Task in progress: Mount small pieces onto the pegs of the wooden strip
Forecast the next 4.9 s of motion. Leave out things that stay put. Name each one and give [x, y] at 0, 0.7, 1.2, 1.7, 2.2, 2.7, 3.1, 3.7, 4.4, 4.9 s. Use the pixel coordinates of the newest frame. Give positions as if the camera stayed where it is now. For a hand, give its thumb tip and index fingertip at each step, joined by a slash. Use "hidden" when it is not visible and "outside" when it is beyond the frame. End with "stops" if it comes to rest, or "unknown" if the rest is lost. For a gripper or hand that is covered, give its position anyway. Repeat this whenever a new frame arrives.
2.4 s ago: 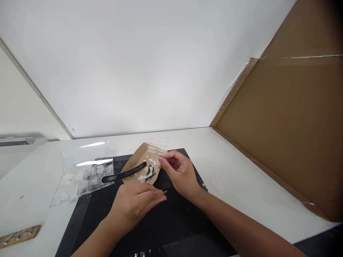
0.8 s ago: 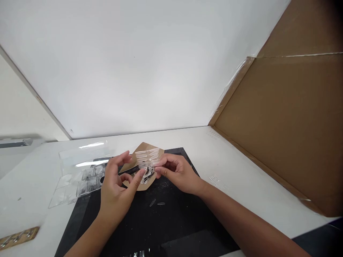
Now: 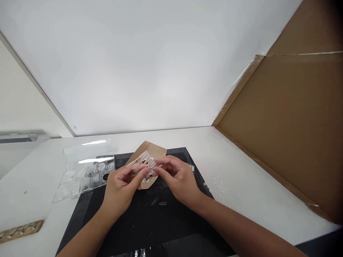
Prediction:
clear plastic nail tip rack: [141, 163] [143, 167] [143, 165] [141, 161] [146, 163] [152, 169] [155, 173] [155, 174] [154, 170] [153, 168]
clear nail tip: hidden hidden hidden [158, 160] [166, 163] stops
left hand: [148, 169]/[149, 169] [149, 172]/[151, 171] [149, 172]/[151, 171] [145, 167]/[143, 164] [150, 170]/[148, 170] [157, 182]/[156, 177] [158, 184]/[160, 184] [154, 180]/[154, 179] [151, 176]/[150, 182] [149, 175]/[145, 187]
right hand: [155, 168]/[154, 162] [149, 176]/[148, 176] [152, 173]/[153, 164] [158, 162]/[158, 159] [167, 159]/[164, 153] [160, 169]/[164, 167] [160, 172]/[161, 171] [155, 185]/[148, 178] [157, 179]/[156, 162] [159, 175]/[161, 161]

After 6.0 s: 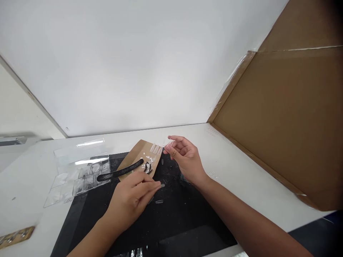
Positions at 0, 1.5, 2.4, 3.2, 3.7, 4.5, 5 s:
clear plastic nail tip rack: [160, 149] [147, 167] [148, 169] [151, 172] [151, 173] [129, 155] [128, 155]
left hand: [156, 186]/[161, 185] [146, 172]/[147, 166] [146, 175]/[147, 172] [148, 175]/[150, 173] [149, 176]/[150, 177] [128, 159]/[127, 162] [125, 159]/[124, 160]
right hand: [167, 146]/[168, 138] [155, 171]/[150, 159] [153, 174]/[146, 164] [151, 177]/[150, 173] [153, 177]/[155, 177] [166, 157]/[169, 160] [146, 184]/[148, 173]

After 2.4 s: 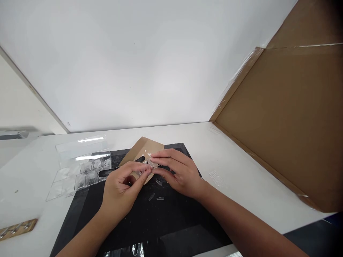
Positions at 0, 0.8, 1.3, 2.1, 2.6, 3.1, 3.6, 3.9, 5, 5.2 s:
clear plastic nail tip rack: [150, 166] [153, 169] [152, 170] [131, 152] [129, 151] [128, 151] [130, 151] [132, 153] [147, 169] [148, 166]
left hand: [148, 172]/[149, 169] [149, 172]/[152, 170] [150, 173]/[151, 174] [129, 156]/[129, 159] [127, 155]/[126, 157] [126, 155]/[125, 157] [127, 156]/[127, 158] [130, 157]/[130, 158] [154, 175]/[151, 171] [149, 169]/[148, 167]
right hand: [155, 171]/[149, 161] [153, 174]/[152, 170] [155, 174]/[156, 174] [168, 155]/[170, 157] [148, 181]/[149, 170] [145, 184]/[143, 179] [144, 191]/[145, 188] [155, 163]/[155, 160] [155, 171]/[153, 166] [155, 166]/[154, 166]

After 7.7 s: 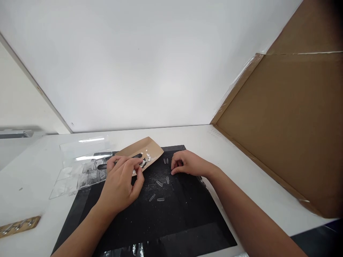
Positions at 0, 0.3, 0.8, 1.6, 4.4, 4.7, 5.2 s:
wooden strip with metal pegs: [18, 226] [18, 226] [18, 226] [18, 226] [108, 235] [162, 216] [158, 220]
clear nail tip: [173, 171] [170, 166] [174, 155] hidden [174, 161] stops
left hand: [138, 168]/[143, 162] [139, 168]/[142, 162] [139, 168]/[142, 162] [139, 168]/[142, 162] [87, 245]/[96, 223] [158, 225]/[163, 214] [151, 221]/[153, 217]
right hand: [170, 173]/[173, 171] [170, 166]/[170, 167] [174, 156]/[174, 157] [167, 186]/[167, 177] [174, 151]/[171, 149] [168, 159]/[170, 163] [162, 206]/[162, 199]

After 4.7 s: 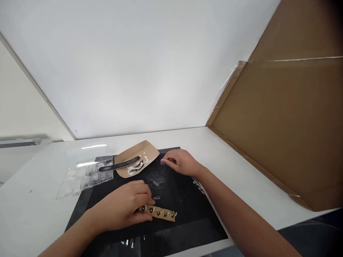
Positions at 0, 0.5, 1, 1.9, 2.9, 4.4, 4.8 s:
clear nail tip: [156, 198] [156, 198] [158, 194] [204, 131] [170, 156] [156, 162] [158, 162]
left hand: [153, 219]/[157, 209] [148, 217]/[149, 213] [148, 222]/[148, 214] [148, 220]/[148, 214] [148, 240]/[147, 209] [135, 183]/[136, 182] [140, 237]/[139, 212]
right hand: [163, 160]/[166, 164] [158, 204]/[159, 197] [158, 195]/[160, 193] [205, 135]/[202, 136] [171, 157]/[170, 158] [159, 164]/[158, 164] [160, 164]/[159, 164]

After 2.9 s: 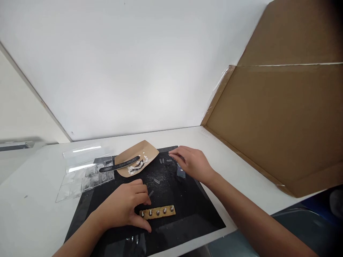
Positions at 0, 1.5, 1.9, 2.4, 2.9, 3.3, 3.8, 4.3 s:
clear nail tip: [170, 154] [157, 160] [159, 161] [158, 162] [158, 163] [157, 164] [155, 168] [155, 169]
left hand: [152, 235]/[150, 206] [137, 181]/[137, 181] [144, 232]/[143, 209] [141, 215]/[144, 215] [139, 216]/[144, 218] [138, 219]/[142, 217] [119, 162]/[122, 161] [121, 164]/[122, 162]
right hand: [171, 155]/[170, 156] [159, 162]/[158, 162] [161, 162]/[159, 162] [160, 164]/[159, 164] [160, 165]/[159, 164] [159, 166]/[158, 165] [157, 168]/[156, 168] [157, 170]/[157, 171]

